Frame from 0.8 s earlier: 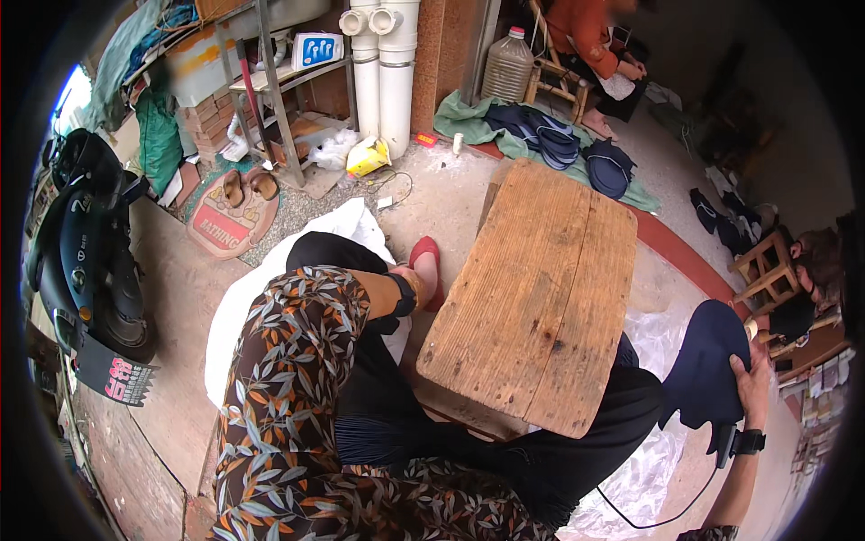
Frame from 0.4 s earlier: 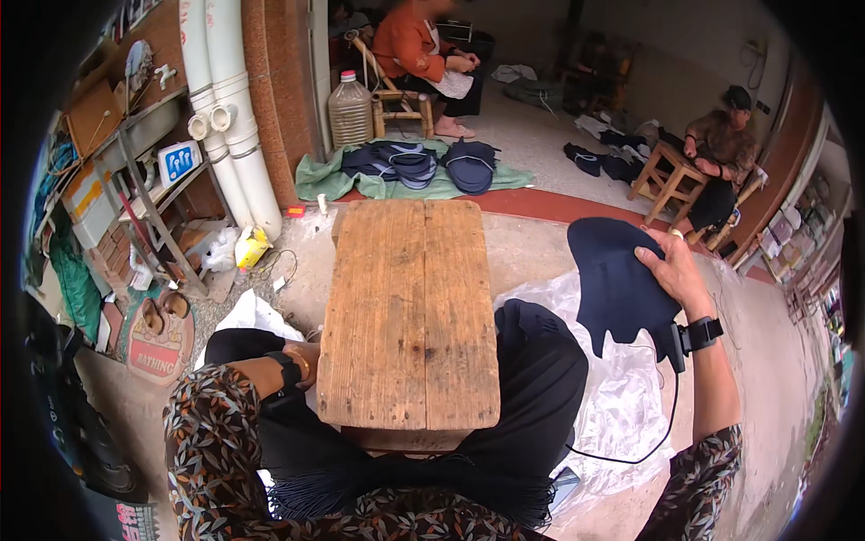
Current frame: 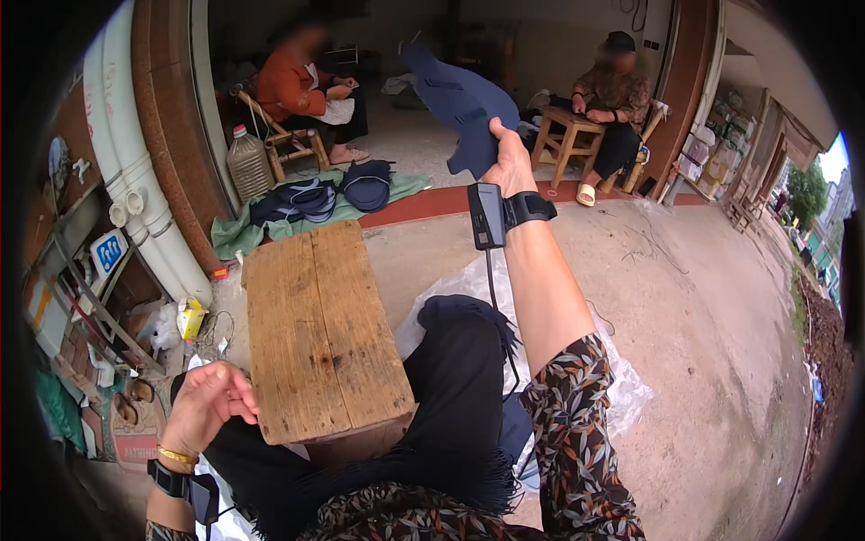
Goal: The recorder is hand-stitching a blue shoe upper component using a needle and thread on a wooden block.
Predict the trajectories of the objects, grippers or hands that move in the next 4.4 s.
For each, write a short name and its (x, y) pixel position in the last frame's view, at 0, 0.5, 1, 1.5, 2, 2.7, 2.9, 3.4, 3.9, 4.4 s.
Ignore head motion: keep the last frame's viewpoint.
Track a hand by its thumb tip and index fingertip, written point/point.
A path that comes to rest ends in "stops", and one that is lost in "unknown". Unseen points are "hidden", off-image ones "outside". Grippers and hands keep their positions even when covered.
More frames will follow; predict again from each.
navy blue shoe upper: (464, 105) (274, 148) (284, 196) (287, 209) (267, 230) (330, 353) (314, 339) (316, 339) (302, 343) (289, 348)
single dark cord: hidden hidden hidden hidden hidden hidden hidden hidden (605, 278) (385, 404)
small purple needle tool: hidden hidden hidden hidden hidden hidden (441, 369) (452, 367) (465, 364) (481, 362)
left hand: (218, 369)/(243, 389) (444, 346)/(485, 345) (441, 350)/(482, 345) (445, 340)/(472, 346) (440, 361)/(458, 373) (314, 382)/(303, 353) (302, 372)/(287, 349) (298, 383)/(285, 349) (307, 378)/(310, 352) (335, 450)/(362, 444)
right hand: (493, 117)/(477, 119) (298, 93)/(282, 102) (307, 141)/(296, 142) (323, 148)/(309, 152) (307, 166)/(295, 168) (321, 278)/(328, 260) (421, 397)/(424, 393) (436, 457)/(444, 457) (582, 276)/(581, 286) (441, 364)/(450, 377)

